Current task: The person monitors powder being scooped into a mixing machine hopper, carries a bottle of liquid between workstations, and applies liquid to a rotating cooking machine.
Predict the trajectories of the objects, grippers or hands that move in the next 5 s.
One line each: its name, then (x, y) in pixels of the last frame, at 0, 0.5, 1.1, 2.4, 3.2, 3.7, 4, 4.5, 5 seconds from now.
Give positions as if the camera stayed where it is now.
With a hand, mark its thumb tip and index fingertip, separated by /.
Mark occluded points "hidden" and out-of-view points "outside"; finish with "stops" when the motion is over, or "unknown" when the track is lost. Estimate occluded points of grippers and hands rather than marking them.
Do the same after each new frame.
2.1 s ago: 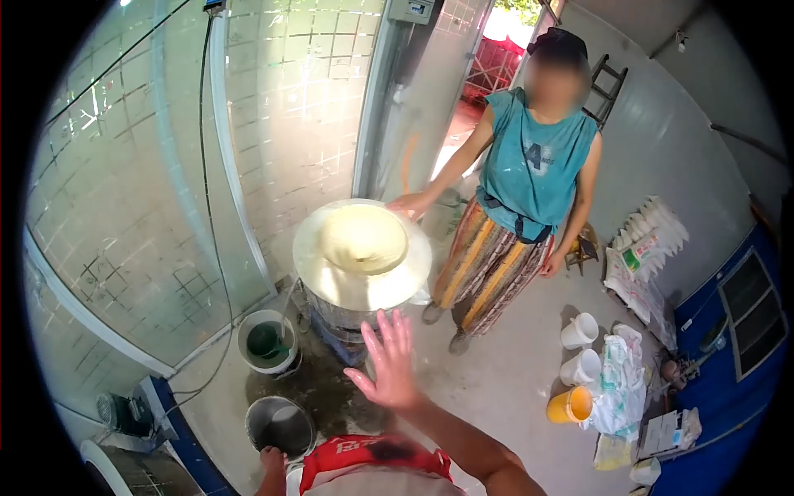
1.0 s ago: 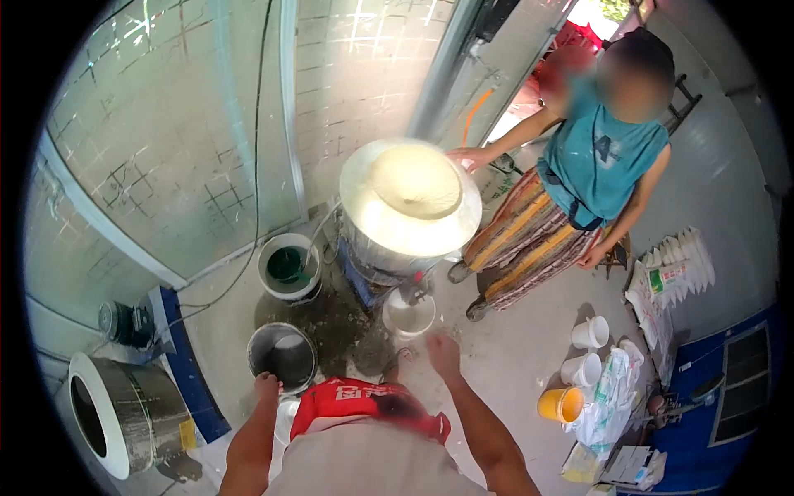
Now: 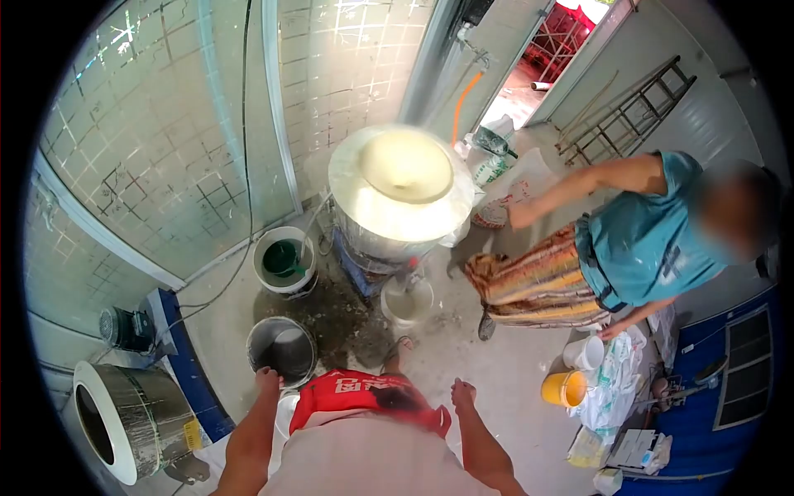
left hand: (273, 371)/(271, 366) (272, 374)/(270, 367) (271, 375)/(268, 370) (399, 403)/(390, 402) (510, 457)/(502, 459) (526, 435)/(519, 439) (541, 388)/(532, 391) (543, 353)/(535, 356) (518, 257)/(510, 258)
right hand: (453, 382)/(453, 387) (450, 387)/(451, 392) (453, 370)/(449, 375) (510, 310)/(514, 315) (514, 315)/(518, 316) (566, 301)/(569, 303) (575, 288)/(574, 290) (597, 281)/(597, 281) (571, 226)/(572, 227)

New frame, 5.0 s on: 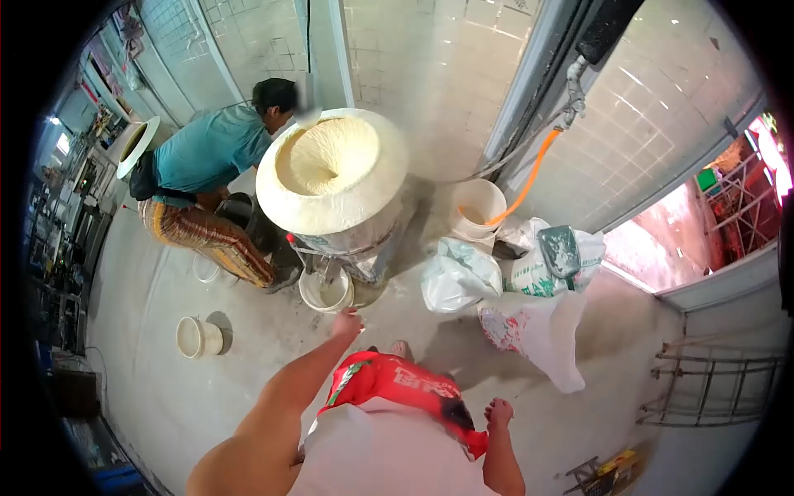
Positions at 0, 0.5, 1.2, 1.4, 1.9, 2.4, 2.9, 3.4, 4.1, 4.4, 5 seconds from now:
left hand: (357, 320)/(356, 313) (343, 354)/(341, 351) (373, 395)/(365, 394) (369, 384)/(361, 382) (370, 398)/(363, 397) (369, 404)/(362, 403) (340, 435)/(336, 434) (297, 431)/(294, 428) (302, 431)/(298, 429) (306, 426)/(301, 425) (304, 420)/(299, 420)
right hand: (496, 402)/(495, 404) (510, 308)/(509, 309) (502, 289)/(503, 291) (509, 297)/(509, 297) (498, 288)/(501, 291) (454, 248)/(453, 250) (406, 198)/(405, 173) (347, 256)/(351, 219) (333, 211)/(339, 169) (367, 182)/(378, 143) (372, 121)/(371, 110)

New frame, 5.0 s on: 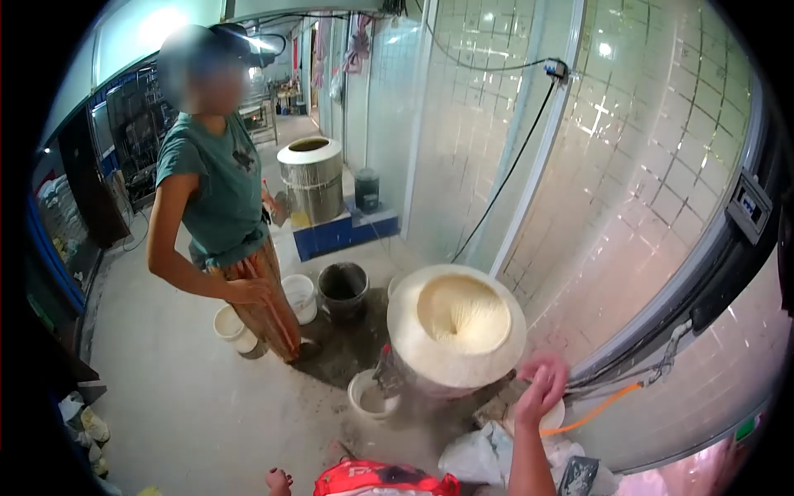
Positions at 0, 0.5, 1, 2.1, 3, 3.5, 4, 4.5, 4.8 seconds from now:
right hand: (544, 366)/(547, 354) (460, 478)/(463, 481) (451, 458)/(452, 459) (452, 458)/(452, 460) (452, 417)/(451, 413) (596, 293)/(591, 290) (458, 466)/(463, 466) (462, 458)/(464, 462) (456, 450)/(457, 455)

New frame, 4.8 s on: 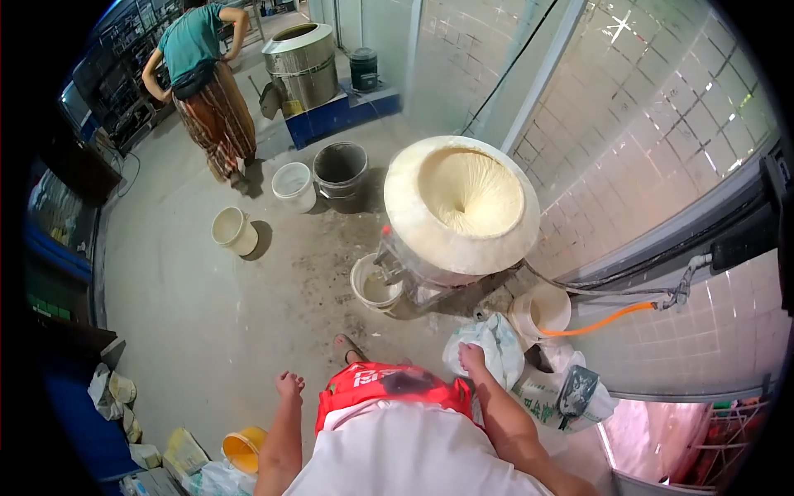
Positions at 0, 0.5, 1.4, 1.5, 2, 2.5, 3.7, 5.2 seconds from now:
right hand: (460, 346)/(461, 352) (467, 365)/(469, 370) (466, 362)/(467, 368) (465, 360)/(466, 366) (461, 355)/(462, 362) stops

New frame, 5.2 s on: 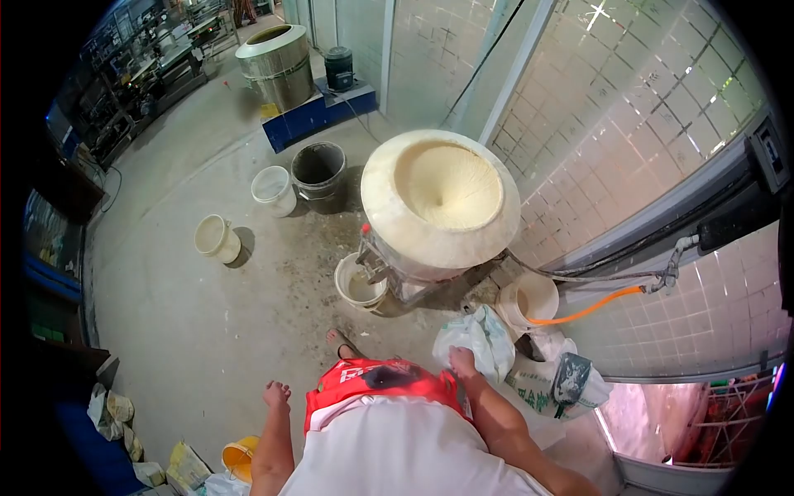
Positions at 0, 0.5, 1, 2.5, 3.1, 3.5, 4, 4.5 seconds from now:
left hand: (278, 384)/(273, 380) (277, 386)/(271, 381) (276, 390)/(271, 385) (246, 351)/(245, 345) (242, 363)/(240, 357) (244, 355)/(243, 349) (237, 360)/(236, 354) (233, 361)/(232, 357)
right hand: (449, 350)/(451, 356) (447, 351)/(449, 357) (446, 353)/(448, 359) (420, 399)/(414, 408) (421, 407)/(420, 413) (413, 408)/(410, 415) (403, 402)/(399, 409) (388, 386)/(395, 392)

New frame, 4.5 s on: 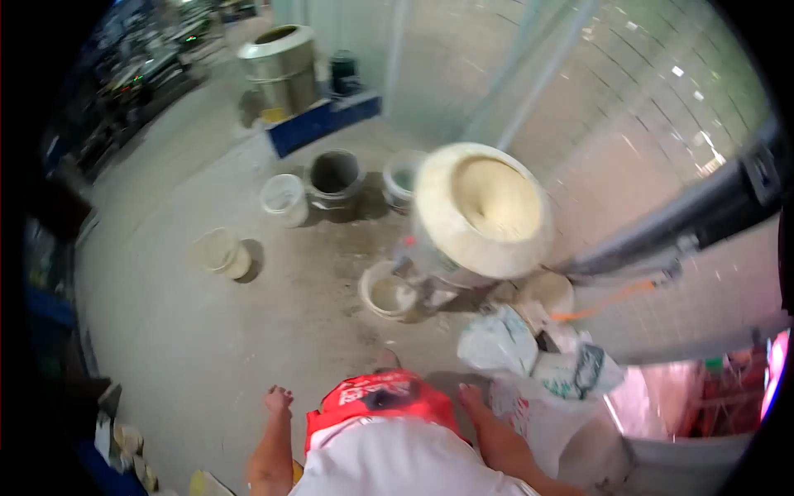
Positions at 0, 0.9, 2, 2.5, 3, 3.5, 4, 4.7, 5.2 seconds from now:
left hand: (281, 390)/(278, 385) (208, 428)/(209, 427) (108, 272)/(111, 272) (113, 155)/(114, 156) (139, 123)/(140, 125) (182, 63)/(183, 65) (202, 51)/(202, 53) (233, 23)/(233, 25) (232, 22)/(232, 24)
right hand: (457, 392)/(462, 397) (288, 292)/(294, 297) (149, 180)/(150, 183) (172, 178)/(171, 180) (202, 86)/(203, 88) (210, 74)/(209, 76) (253, 44)/(253, 45) (265, 13)/(265, 13) (270, 5)/(270, 6)

